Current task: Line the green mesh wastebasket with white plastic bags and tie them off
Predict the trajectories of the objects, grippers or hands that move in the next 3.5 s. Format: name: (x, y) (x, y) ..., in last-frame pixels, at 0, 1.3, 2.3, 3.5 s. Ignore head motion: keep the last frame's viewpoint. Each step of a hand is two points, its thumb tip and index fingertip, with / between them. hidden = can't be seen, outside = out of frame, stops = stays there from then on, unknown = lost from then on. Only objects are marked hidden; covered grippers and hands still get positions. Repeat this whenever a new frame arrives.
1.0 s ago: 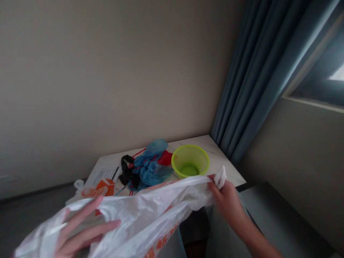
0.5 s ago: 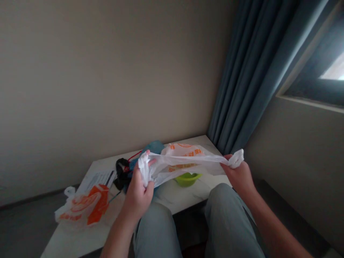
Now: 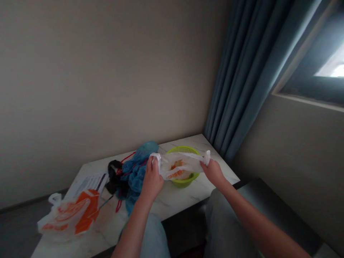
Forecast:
left hand: (157, 175)/(157, 157) (167, 151)/(166, 153) unknown

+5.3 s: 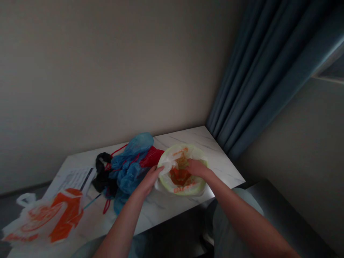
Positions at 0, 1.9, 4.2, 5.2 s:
left hand: (164, 166)/(166, 165) (159, 167)/(159, 166) unknown
right hand: (186, 167)/(186, 167) (198, 156)/(195, 161) (207, 165)/(207, 166) (204, 165)/(199, 170)

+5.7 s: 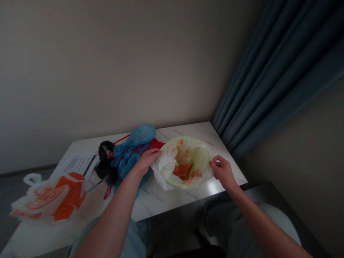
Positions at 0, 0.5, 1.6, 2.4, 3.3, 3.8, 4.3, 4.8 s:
left hand: (164, 152)/(163, 151) (154, 144)/(161, 146) (161, 173)/(161, 169) (159, 160)/(159, 162) (161, 173)/(158, 173) (166, 170)/(165, 168) (155, 154)/(154, 156) (151, 149)/(154, 149)
right hand: (207, 162)/(213, 164) (207, 187)/(197, 179) (204, 152)/(203, 152) (208, 144)/(209, 153) (200, 149)/(200, 151) (193, 147)/(193, 150) (207, 153)/(209, 160) (205, 158)/(207, 166)

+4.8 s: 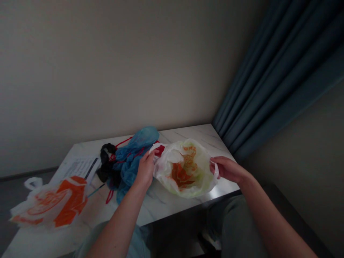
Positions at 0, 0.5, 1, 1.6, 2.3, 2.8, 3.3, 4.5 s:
white plastic bag with orange lettering: (185, 168) (183, 170) (183, 157) (187, 165) (186, 168) (186, 160) (185, 164) (184, 169)
left hand: (156, 151)/(159, 151) (168, 153)/(173, 152) (146, 149)/(151, 149) (155, 151)/(161, 151) (155, 152)/(161, 152) (142, 147)/(143, 144) (154, 149)/(144, 145) (178, 162)/(181, 157)
right hand: (211, 160)/(213, 169) (198, 160)/(202, 165) (222, 148)/(220, 145) (216, 169)/(205, 165) (213, 173)/(221, 192) (231, 152)/(233, 152) (221, 144)/(229, 137) (191, 155)/(190, 148)

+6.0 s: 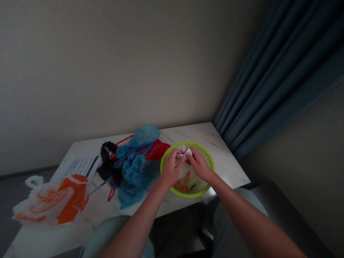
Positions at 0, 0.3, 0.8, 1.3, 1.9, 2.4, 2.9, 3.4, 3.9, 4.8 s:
left hand: (185, 158)/(184, 156) (188, 162)/(185, 158) (183, 158)/(184, 153) (181, 158)/(184, 158) (179, 157)/(182, 154) (172, 151)/(173, 149) (165, 147)/(165, 145) (171, 148)/(171, 144) (186, 162)/(183, 148) (188, 164)/(188, 162)
right hand: (187, 154)/(186, 157) (189, 152)/(188, 154) (187, 159)/(189, 154) (189, 159)/(186, 164) (185, 160)/(183, 158) (203, 150)/(203, 157) (207, 149)/(210, 158) (204, 151)/(207, 151) (190, 159)/(193, 159) (194, 161)/(196, 163)

